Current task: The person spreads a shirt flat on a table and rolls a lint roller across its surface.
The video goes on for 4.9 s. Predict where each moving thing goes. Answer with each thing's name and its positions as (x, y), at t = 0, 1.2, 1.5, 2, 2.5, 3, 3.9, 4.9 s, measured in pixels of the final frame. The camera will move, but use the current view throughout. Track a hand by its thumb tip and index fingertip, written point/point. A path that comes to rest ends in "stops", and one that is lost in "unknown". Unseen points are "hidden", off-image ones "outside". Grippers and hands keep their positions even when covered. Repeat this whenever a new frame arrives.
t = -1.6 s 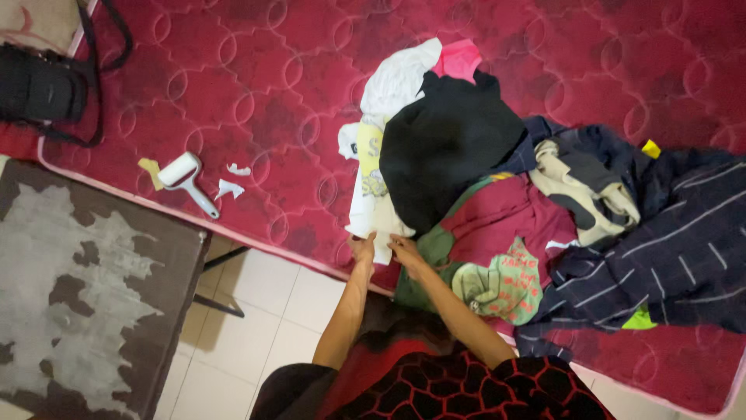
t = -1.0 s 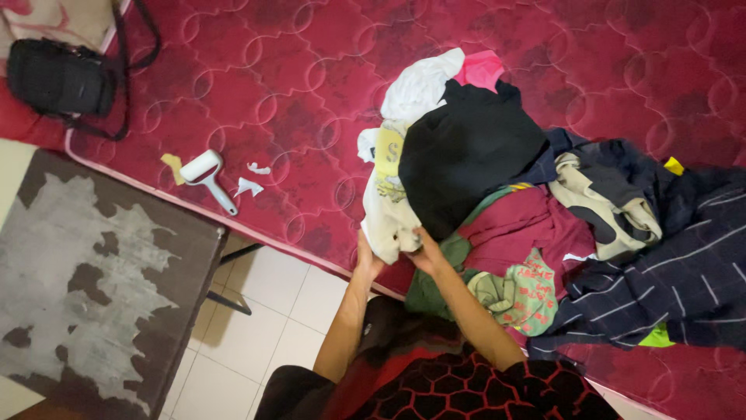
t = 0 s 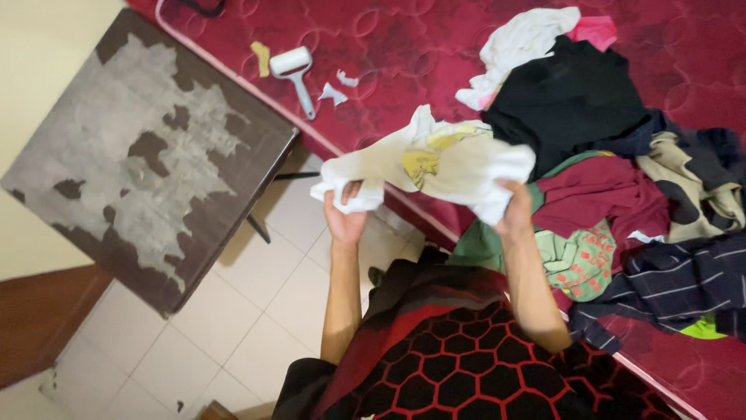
white long-sleeve shirt with yellow print: (431, 161) (358, 255) (351, 278) (340, 262) (338, 263) (338, 259) (314, 258) (306, 259)
left hand: (333, 192)/(338, 186) (341, 232)/(339, 207) (319, 256)/(305, 216) (381, 300)/(392, 276) (318, 270)/(293, 249) (324, 254)/(317, 241) (287, 271)/(287, 263) (301, 255)/(292, 258)
right hand: (501, 182)/(492, 158) (381, 341)/(361, 317) (393, 234)/(403, 243) (331, 225)/(323, 224) (358, 258)/(346, 253) (336, 263)/(328, 224) (338, 244)/(326, 224) (312, 264)/(304, 251)

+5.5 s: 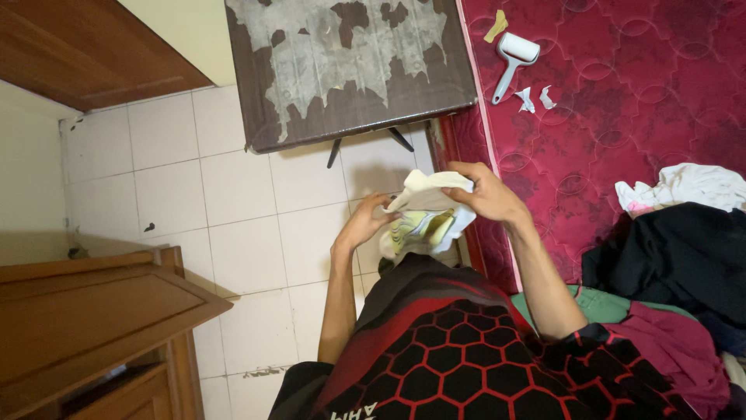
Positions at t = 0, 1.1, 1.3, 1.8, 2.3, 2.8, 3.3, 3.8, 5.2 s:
white long-sleeve shirt with yellow print: (425, 212) (452, 210) (456, 207) (460, 202) (440, 180) (403, 168) (361, 133) (340, 40) outside
left hand: (399, 219)/(392, 203) (396, 228)/(395, 212) (415, 230)/(415, 211) (400, 209)/(400, 200) (365, 184)/(356, 159) (311, 175)/(315, 153) (253, 130)/(252, 125) (214, 13)/(206, 18) outside
right hand: (444, 191)/(440, 184) (487, 191)/(489, 190) (481, 194)/(480, 189) (501, 194)/(503, 194) (519, 150)/(528, 144) (499, 132)/(495, 120) (485, 69)/(490, 65) outside outside

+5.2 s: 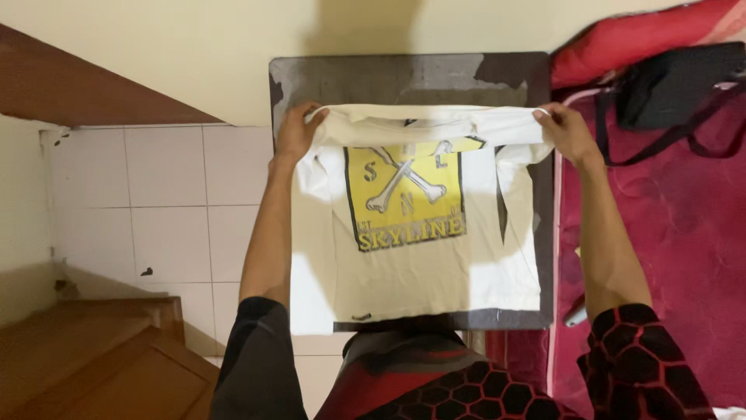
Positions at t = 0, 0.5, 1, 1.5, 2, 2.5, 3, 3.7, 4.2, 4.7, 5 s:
white long-sleeve shirt with yellow print: (410, 210) (410, 200) (412, 196) (407, 208) (411, 219) (412, 227) (410, 231) (376, 221) (389, 213) stops
left hand: (327, 111)/(321, 109) (330, 77)/(325, 80) (345, 165)/(349, 155) (354, 306)/(351, 292) (337, 319)/(325, 316) (328, 323)/(316, 320) (303, 322)/(296, 321) (136, 256)/(139, 251) (236, 258)/(230, 243) (317, 268)/(322, 257) (360, 273)/(366, 262)
right hand: (536, 116)/(535, 117) (508, 86)/(508, 90) (503, 166)/(502, 162) (489, 295)/(502, 284) (491, 314)/(503, 312) (490, 325)/(504, 323) (472, 332)/(498, 329) (330, 282)/(342, 275) (334, 281)/(346, 278) (391, 272)/(392, 271) (494, 278)/(514, 274)

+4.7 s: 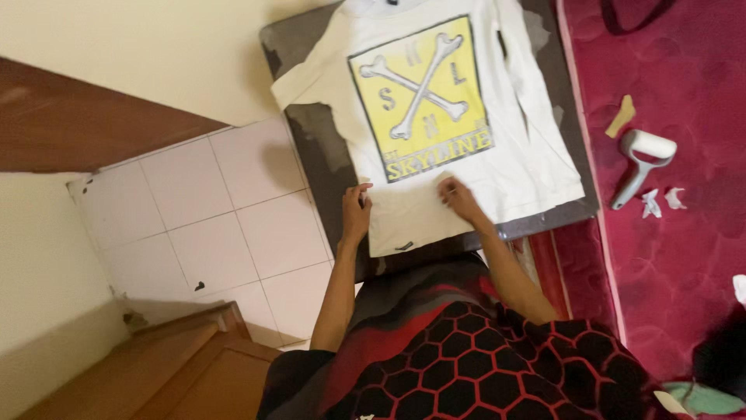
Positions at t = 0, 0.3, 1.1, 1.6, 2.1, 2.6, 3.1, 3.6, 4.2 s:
white long-sleeve shirt with yellow print: (425, 117) (424, 114) (466, 108) (475, 102) (450, 103) (430, 108) (430, 108) (432, 103) (427, 100)
left hand: (369, 199)/(371, 186) (411, 191)/(415, 178) (575, 138)/(574, 133) (580, 142)/(579, 127) (508, 157)/(506, 137) (493, 145)/(493, 120) (386, 78)/(381, 62) (346, 20)/(336, 5) (343, 20)/(332, 9)
right hand: (440, 186)/(439, 187) (543, 162)/(563, 152) (620, 128)/(622, 126) (721, 96)/(707, 95) outside (656, 50)/(661, 43) (487, 23)/(484, 14) outside outside

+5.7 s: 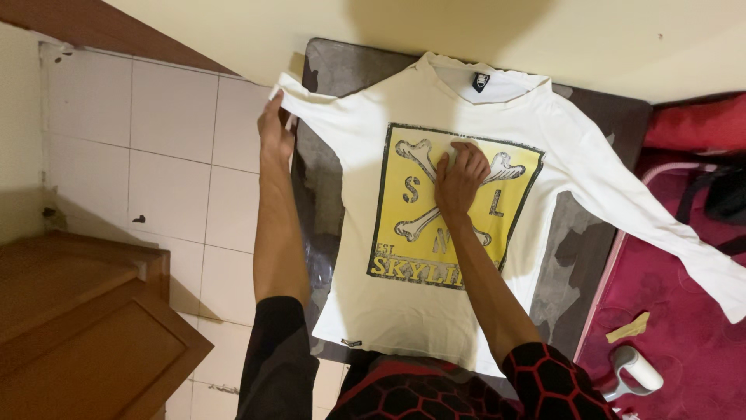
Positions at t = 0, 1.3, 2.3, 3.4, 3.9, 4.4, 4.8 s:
white long-sleeve shirt with yellow print: (443, 210) (444, 211) (445, 214) (461, 224) (460, 241) (461, 235) (455, 234)
left hand: (278, 96)/(282, 93) (277, 93)/(256, 93) (270, 133)/(240, 127) (348, 289)/(336, 285) (341, 311)/(334, 308) (335, 308)/(327, 301) (344, 307)/(338, 295)
right hand: (445, 155)/(455, 144) (443, 157)/(451, 147) (445, 159)/(453, 148) (521, 337)/(535, 335) (523, 345)/(530, 342) (503, 354)/(512, 350) (561, 363)/(555, 363)

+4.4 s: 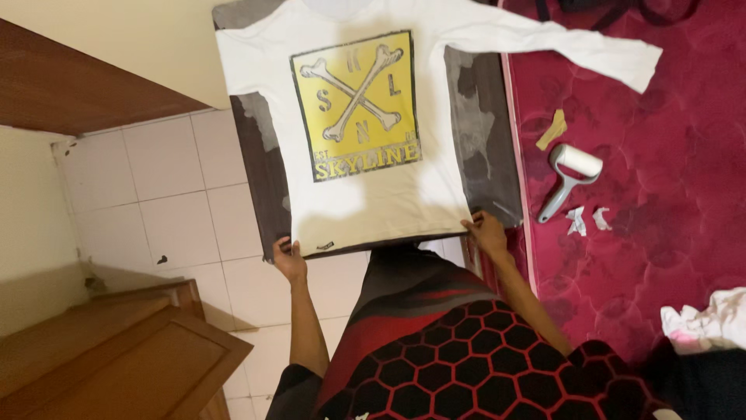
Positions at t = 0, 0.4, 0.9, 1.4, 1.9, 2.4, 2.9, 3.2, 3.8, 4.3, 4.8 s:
lint roller with grey handle: (572, 175) (572, 175) (568, 165) (577, 168) (471, 192) (473, 208) (450, 221) (448, 222) (444, 204) (439, 174) (437, 188)
left hand: (297, 238)/(287, 234) (305, 235)/(293, 223) (416, 228)/(426, 208) (413, 233)/(424, 220) (417, 232)/(426, 218) (423, 218)/(417, 196) (427, 223)/(400, 186) (430, 228)/(399, 186) (434, 225)/(398, 184) (432, 225)/(398, 184) (438, 215)/(395, 178)
right hand: (460, 222)/(472, 220) (512, 205)/(510, 211) (554, 176)/(572, 177) (561, 182)/(571, 183) (458, 209)/(473, 200) (468, 224)/(473, 226) (449, 230)/(450, 238) (448, 230)/(449, 239) (441, 209)/(444, 221) (435, 178)/(437, 188) (434, 193)/(436, 205)

